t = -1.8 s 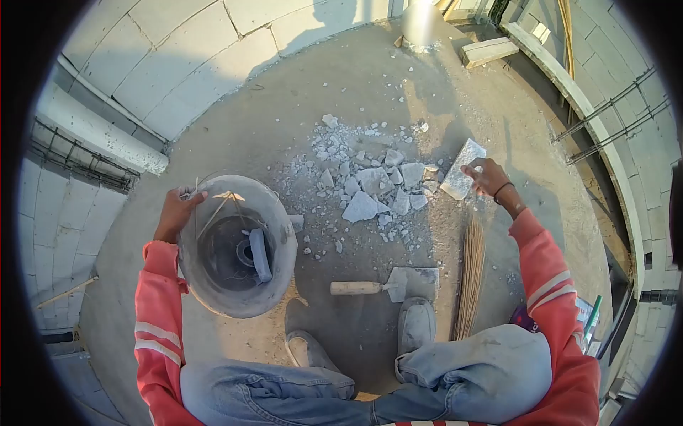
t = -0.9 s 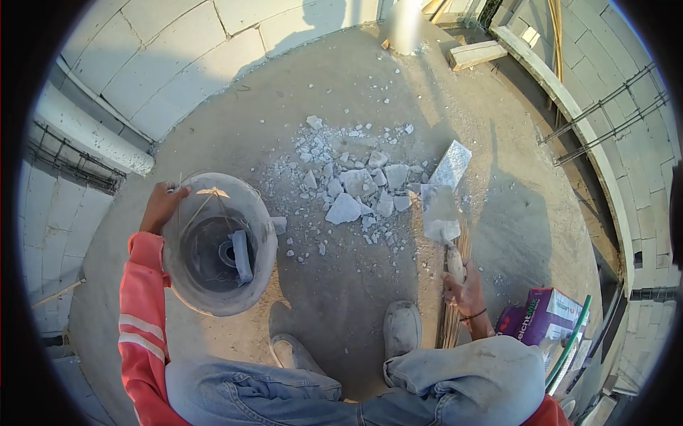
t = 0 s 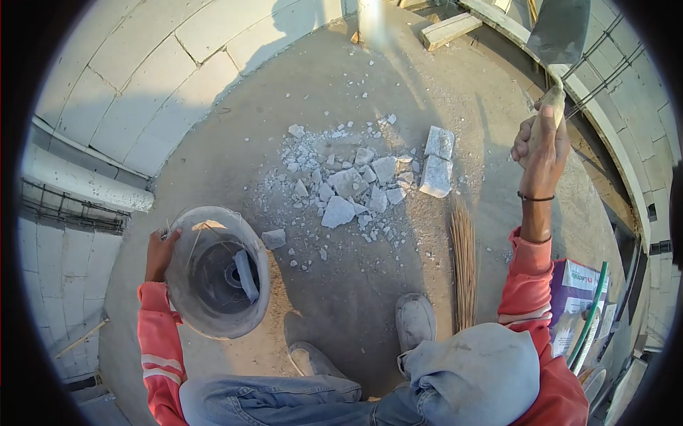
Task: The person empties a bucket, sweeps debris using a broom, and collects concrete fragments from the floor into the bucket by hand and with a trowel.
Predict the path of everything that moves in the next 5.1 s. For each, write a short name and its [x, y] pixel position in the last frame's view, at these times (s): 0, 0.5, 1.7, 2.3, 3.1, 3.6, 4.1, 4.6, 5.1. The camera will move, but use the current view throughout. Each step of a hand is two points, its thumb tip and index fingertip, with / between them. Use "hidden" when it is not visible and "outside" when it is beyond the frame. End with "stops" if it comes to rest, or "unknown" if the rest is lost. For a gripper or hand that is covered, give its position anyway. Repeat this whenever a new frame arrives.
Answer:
grey plastic bucket: [218, 273] [219, 271] [235, 258] [232, 259] [227, 265] [241, 270] [241, 264] [227, 263] [223, 263]
trowel with wooden handle: [556, 55] [455, 142] [350, 256] [350, 256] [350, 256] [350, 256] [350, 256] [389, 243] [514, 233]
larger white concrete block piece: [435, 177] [435, 177] [435, 177] [431, 169] [202, 257] [208, 268] [236, 247] [233, 241] [234, 239]
smaller white concrete block piece: [440, 143] [440, 143] [396, 167] [219, 266] [213, 276] [222, 277] [225, 276] [220, 275] [218, 276]
thin bent wooden stick: [203, 232] [205, 231] [210, 226] [212, 224] [204, 237] [225, 219] [246, 227] [237, 223] [231, 233]
left hand: [176, 232]/[166, 232] [177, 227]/[167, 226] [197, 211]/[187, 213] [186, 204]/[179, 208] [185, 211]/[185, 214] [198, 203]/[199, 202] [200, 213]/[190, 211] [179, 216]/[173, 217] [174, 215]/[172, 220]
right hand: [552, 105]/[535, 110] [463, 165]/[463, 177] [389, 177]/[408, 149] [393, 186]/[417, 152] [259, 259]/[251, 223] [220, 228]/[223, 211] [300, 297]/[282, 278] [417, 288]/[423, 275] [512, 264]/[524, 251]

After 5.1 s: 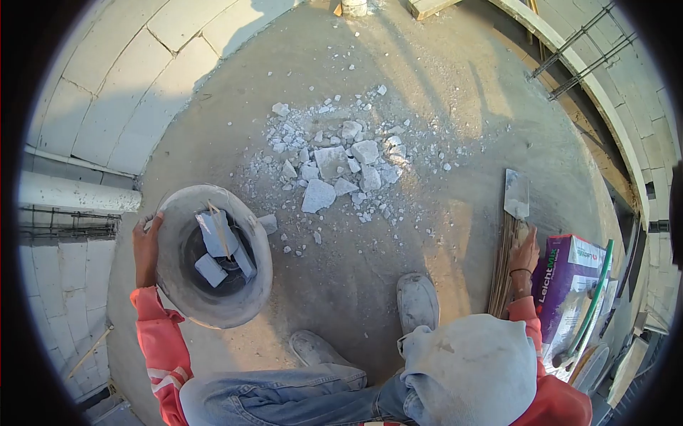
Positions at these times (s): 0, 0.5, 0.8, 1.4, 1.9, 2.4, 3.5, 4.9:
grey plastic bucket: [213, 257] [216, 255] [220, 250] [220, 251] [220, 248] [223, 247] [215, 256] [220, 250]
trowel with wooden handle: [518, 207] [403, 163] [336, 176] [338, 172] [451, 214] [314, 222] [509, 137] [242, 201]
pile of concrete fragments: [336, 160] [336, 160] [317, 163] [308, 185] [308, 185] [293, 194] [297, 173] [278, 164]
right hand: [515, 240]/[528, 226] [418, 193]/[420, 172] [359, 199]/[356, 177] [377, 218]/[375, 187] [454, 252]/[465, 232] [333, 237]/[331, 214] [509, 160]/[517, 152] [298, 232]/[280, 203]

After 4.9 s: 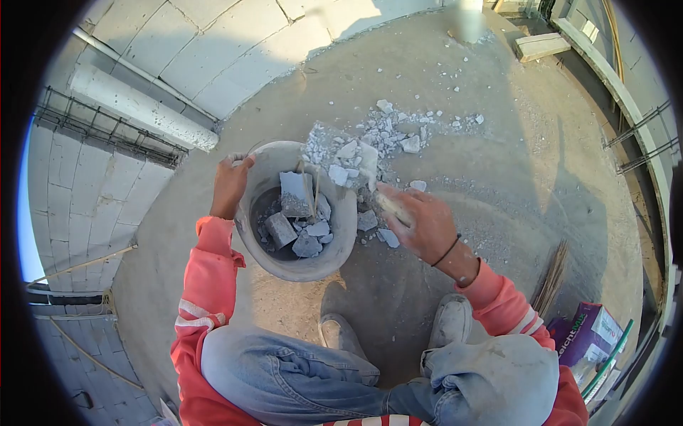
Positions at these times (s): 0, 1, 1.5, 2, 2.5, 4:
trowel with wooden handle: [361, 173] [577, 211] [552, 259] [555, 231] [444, 193] [387, 136]
pile of concrete fragments: [376, 154] [381, 168] stops
left hand: [252, 158]/[245, 159] [243, 157]/[239, 156] [245, 157]/[241, 157] [246, 157]/[241, 158] [247, 160]/[239, 161] [236, 170]/[231, 172]
right hand: [390, 219]/[384, 187] [576, 233]/[584, 223] [536, 283]/[551, 273] [546, 255]/[557, 246] [445, 226]/[454, 208] [414, 189]/[410, 157]

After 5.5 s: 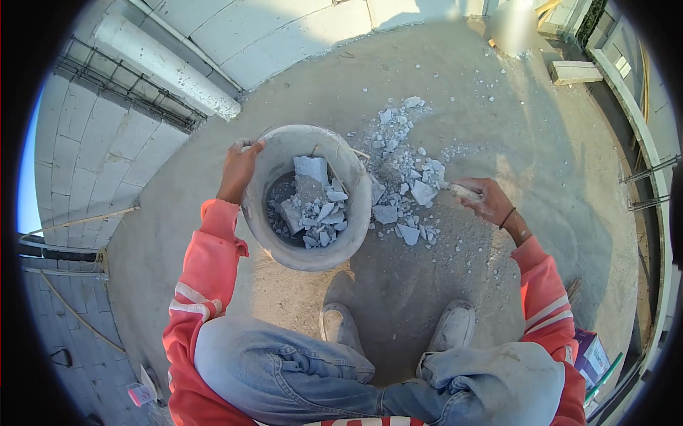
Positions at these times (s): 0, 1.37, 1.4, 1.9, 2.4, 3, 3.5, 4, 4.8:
grey plastic bucket: [307, 198] [294, 198] [295, 197] [294, 201] [298, 198] [306, 197] [306, 198] [312, 197] [298, 202]
trowel with wooden handle: [430, 181] [535, 202] [524, 196] [593, 221] [520, 160] [465, 157] [415, 187] [343, 167] [469, 251]
pile of concrete fragments: [406, 176] [401, 172] [401, 172] [401, 172] [401, 172] [401, 172] [396, 178] [389, 141] [389, 141]
left hand: [260, 143]/[253, 145] [252, 142]/[249, 143] [252, 142]/[250, 143] [248, 147]/[242, 148] [253, 141]/[249, 142] [260, 142]/[252, 143] [258, 146]/[249, 147] [263, 139]/[256, 142] [248, 151]/[247, 154]
right hand: [460, 203]/[455, 189] [529, 228]/[537, 219] [519, 223]/[527, 213] [586, 232]/[592, 230] [523, 186]/[529, 174] [478, 180]/[480, 165] [429, 215]/[432, 198] [393, 220]/[384, 187] [473, 289]/[482, 271]

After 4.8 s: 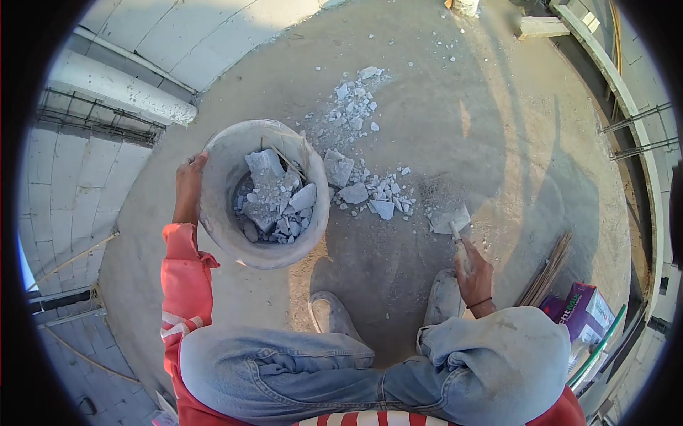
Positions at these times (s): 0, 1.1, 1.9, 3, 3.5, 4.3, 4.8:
grey plastic bucket: [264, 195] [256, 197] [245, 213] [239, 221] [245, 214] [244, 211] [245, 208]
trowel with wooden handle: [449, 217] [242, 150] [576, 135] [505, 46] [389, 55] [339, 100] [214, 152]
larger white concrete block piece: [265, 167] [245, 170] [246, 186] hidden [244, 185] [247, 181] [241, 176]
thin bent wooden stick: [288, 162] hidden [259, 176] [229, 196] [237, 184] [260, 170] [265, 169]
pile of concrete fragments: [357, 160] [357, 160] [357, 160] [357, 160] [357, 160] [336, 124] [337, 137]
left hand: [204, 154]/[205, 157] [194, 169]/[199, 167] [183, 188]/[195, 193] [182, 188]/[186, 194] [185, 184]/[189, 191] [186, 183]/[185, 193] [180, 189]/[184, 197]
right hand: [459, 256]/[466, 236] [312, 198]/[271, 173] [573, 147]/[577, 146] [520, 61]/[521, 56] [419, 59]/[413, 52] [385, 82]/[371, 74] [276, 134]/[241, 138]

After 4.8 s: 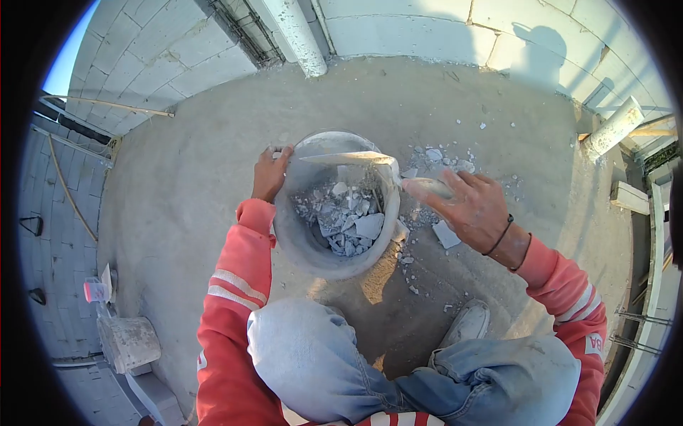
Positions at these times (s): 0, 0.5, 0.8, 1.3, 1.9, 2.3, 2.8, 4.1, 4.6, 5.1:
trowel with wooden handle: [374, 166] [523, 142] [465, 146] [450, 220] [431, 140] [455, 125] [564, 197] [369, 162] [468, 125] [425, 193]
thin bent wooden stick: [376, 186] [371, 183] [365, 183] [367, 183] [373, 187] [366, 182] [362, 181] hidden [369, 179] [362, 181]
pile of concrete fragments: [435, 192] [435, 192] [435, 192] [444, 217] stops
right hand: [438, 198]/[412, 181] [533, 168]/[537, 157] [485, 159]/[486, 156] [477, 227]/[471, 220] [491, 160]/[480, 140] [494, 168]/[492, 145] [569, 217]/[571, 213] [446, 200]/[427, 168] [485, 140]/[486, 131] [453, 206]/[445, 194]

